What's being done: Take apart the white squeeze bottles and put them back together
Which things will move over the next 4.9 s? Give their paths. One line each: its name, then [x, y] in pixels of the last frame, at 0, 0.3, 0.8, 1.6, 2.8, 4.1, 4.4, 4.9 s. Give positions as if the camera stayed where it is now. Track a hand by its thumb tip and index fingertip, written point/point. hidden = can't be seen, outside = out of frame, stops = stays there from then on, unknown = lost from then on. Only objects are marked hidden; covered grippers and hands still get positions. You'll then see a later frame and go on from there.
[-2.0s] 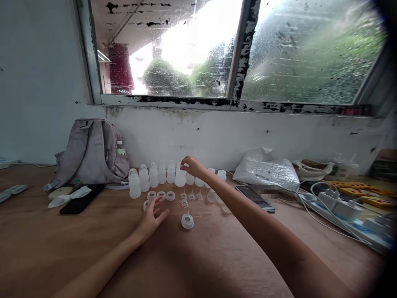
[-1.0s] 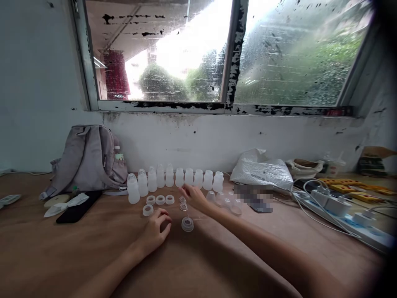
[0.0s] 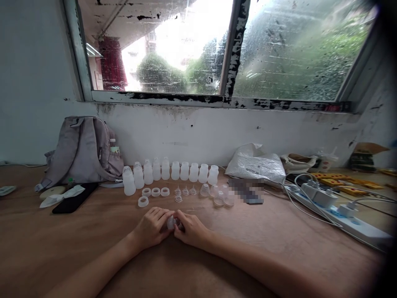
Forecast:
white squeeze bottle body: [166, 171] [166, 171] [166, 171] [166, 171] [166, 171] [168, 209] [172, 225] [174, 228]
white screw ring: [171, 223] [171, 224] [161, 208] [158, 202] [156, 200] hidden [155, 200] [155, 200]
white screw ring: [166, 162] [166, 162] [166, 162] [166, 162] [166, 162] [183, 204] [187, 223] [188, 226]
clear nozzle tip: [175, 223] [174, 223] [186, 201] [187, 199] stops
clear nozzle tip: hidden hidden hidden hidden hidden [190, 203] [191, 212] [194, 224]
clear dome cap: [166, 159] [166, 159] [166, 159] [166, 159] [166, 159] [191, 203] [194, 223] [195, 224]
left hand: [171, 228]/[175, 214] [172, 232]/[176, 216] [162, 214]/[161, 199] [155, 206]/[155, 206] [156, 207]/[157, 197] [163, 219]/[163, 202] [172, 238]/[176, 215] [172, 236]/[176, 216]
right hand: [177, 227]/[174, 222] [180, 226]/[174, 222] [188, 206]/[186, 200] [192, 200]/[192, 200] [191, 188]/[186, 183] [192, 199]/[188, 195] [190, 215]/[186, 216] [189, 223]/[186, 223]

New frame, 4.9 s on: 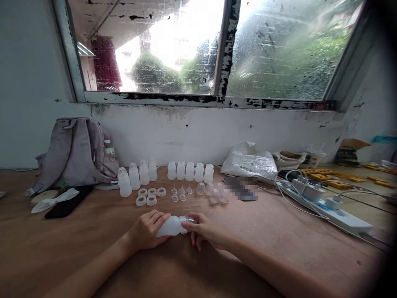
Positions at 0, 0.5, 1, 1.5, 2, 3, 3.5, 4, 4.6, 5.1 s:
white squeeze bottle body: [169, 227] [172, 224] [169, 228] [168, 233] [168, 236] [167, 223] [173, 226] stops
white screw ring: [184, 224] [186, 218] [186, 219] [187, 219] [188, 220] [183, 215] [184, 220] [183, 223] [183, 224] [180, 226]
clear nozzle tip: [189, 223] [193, 216] [193, 216] [194, 216] [195, 217] [190, 212] hidden hidden hidden hidden
clear dome cap: [190, 223] [194, 216] [195, 215] [197, 215] [197, 216] [192, 212] [189, 218] [189, 220] stops
left hand: [168, 235]/[171, 216] [173, 236]/[174, 216] [173, 227]/[173, 231] [168, 216]/[179, 240] [167, 217]/[176, 247] [171, 227]/[172, 222] [180, 234]/[178, 211] [180, 234]/[174, 223] [180, 236]/[180, 220] [175, 235]/[179, 226]
right hand: [184, 222]/[182, 222] [190, 229]/[183, 211] [191, 231]/[182, 210] [195, 232]/[185, 213] [196, 230]/[185, 212] [194, 215]/[186, 205] [185, 205]/[191, 221] [182, 217]/[190, 227] [182, 217]/[187, 227] [182, 220]/[188, 229]

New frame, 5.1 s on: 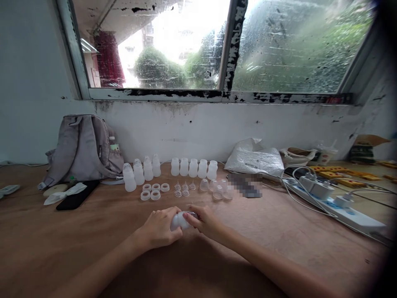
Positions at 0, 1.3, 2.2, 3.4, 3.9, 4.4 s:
white squeeze bottle body: [176, 222] [172, 208] [173, 205] [173, 213] [171, 201] [169, 167]
white screw ring: [184, 220] [177, 199] [178, 195] [188, 191] [195, 204] [196, 205]
clear nozzle tip: hidden [179, 195] [181, 190] [189, 186] [195, 198] [196, 199]
clear dome cap: [192, 217] [203, 181] hidden hidden hidden hidden
left hand: [179, 228]/[182, 219] [175, 204]/[179, 198] [182, 213]/[177, 202] [177, 210]/[178, 204] [174, 207]/[172, 192] [171, 170]/[169, 160]
right hand: [185, 215]/[191, 223] [205, 186]/[205, 174] [182, 196]/[183, 191] [190, 182]/[190, 183] [199, 197]/[195, 199] [200, 195]/[194, 198]

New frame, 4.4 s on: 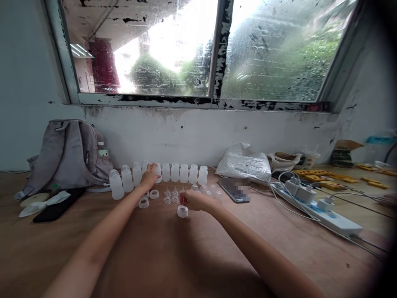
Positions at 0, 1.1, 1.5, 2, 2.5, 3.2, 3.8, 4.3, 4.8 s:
white screw ring: [182, 212] [181, 213] [180, 213] [177, 214] [173, 216] [172, 218] [165, 204] [156, 203] [157, 202]
clear nozzle tip: [183, 206] [181, 207] [180, 207] [178, 208] [174, 210] [177, 210] [183, 198] stops
right hand: [186, 202]/[182, 205] [183, 213]/[179, 206] [182, 213]/[179, 207] [178, 211]/[175, 208] [177, 213]/[172, 211] [178, 207]/[176, 208] [186, 198]/[184, 195] [183, 198]/[183, 193] [182, 197]/[182, 193]

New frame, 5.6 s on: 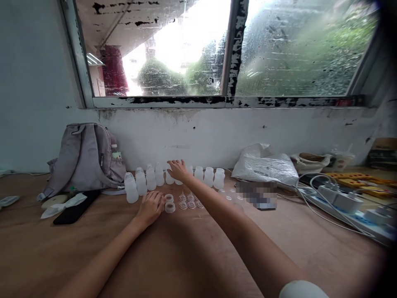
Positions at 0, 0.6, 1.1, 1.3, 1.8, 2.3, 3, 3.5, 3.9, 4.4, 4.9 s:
white squeeze bottle body: [159, 177] [160, 180] [197, 233] [197, 237] [191, 234] [191, 234] [199, 234] [208, 230] [207, 236] [208, 241] [207, 238]
white screw ring: [159, 169] [162, 172] [213, 227] [213, 231] [211, 226] [211, 225] [215, 229] [219, 226] [215, 234] [214, 241] [214, 237]
clear dome cap: [159, 166] [183, 189] [221, 227] [224, 230] [224, 225] [223, 224] [227, 227] [230, 225] [226, 232] [225, 240] [227, 236]
left hand: [165, 199]/[166, 195] [158, 200]/[161, 193] [194, 242]/[199, 226] [197, 248]/[202, 225] [193, 225]/[200, 231] [191, 220]/[202, 232] [196, 242]/[204, 224] [221, 238]/[219, 217] [215, 245]/[214, 228] [211, 252]/[214, 235] [211, 246]/[213, 229]
right hand: [168, 169]/[167, 162] [160, 171]/[161, 165] [220, 220]/[217, 225] [217, 224]/[218, 231] [220, 231]/[215, 220] [222, 232]/[216, 219] [223, 225]/[218, 224] [224, 224]/[220, 222] [218, 233]/[217, 231] [217, 240]/[218, 240] [221, 239]/[218, 236]

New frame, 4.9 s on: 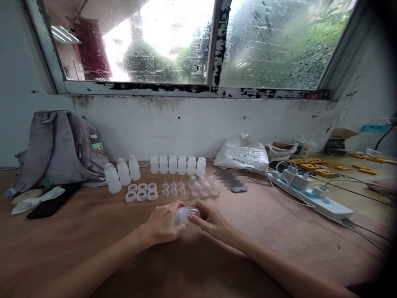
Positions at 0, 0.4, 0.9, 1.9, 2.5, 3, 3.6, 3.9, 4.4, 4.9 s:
white squeeze bottle body: [180, 218] [162, 203] [169, 207] [161, 207] [169, 210] [160, 187] [148, 169] stops
white screw ring: [185, 216] [165, 190] [169, 194] [169, 182] [178, 189] [186, 176] [188, 185] [189, 189] [189, 193] [173, 192]
clear nozzle tip: hidden [167, 186] [169, 189] [170, 175] [180, 183] [188, 171] [189, 180] [189, 184] [189, 187] [176, 189]
clear dome cap: [194, 214] [214, 185] [222, 194] hidden [222, 200] [222, 200] [222, 200] [222, 200] hidden hidden
left hand: [182, 224]/[186, 210] [165, 195]/[170, 186] [177, 205]/[173, 194] [165, 198]/[176, 206] [178, 208]/[179, 203] [167, 185]/[163, 175] [152, 169]/[151, 162] [147, 168]/[149, 161] [150, 167]/[151, 158] [180, 200]/[176, 183]
right hand: [190, 217]/[189, 215] [209, 188]/[212, 182] [220, 199]/[221, 191] [175, 183]/[171, 179] [179, 179]/[184, 183] [188, 170]/[187, 171] [189, 178]/[188, 180] [189, 183]/[187, 185] [187, 188]/[189, 189] [178, 187]/[179, 188]

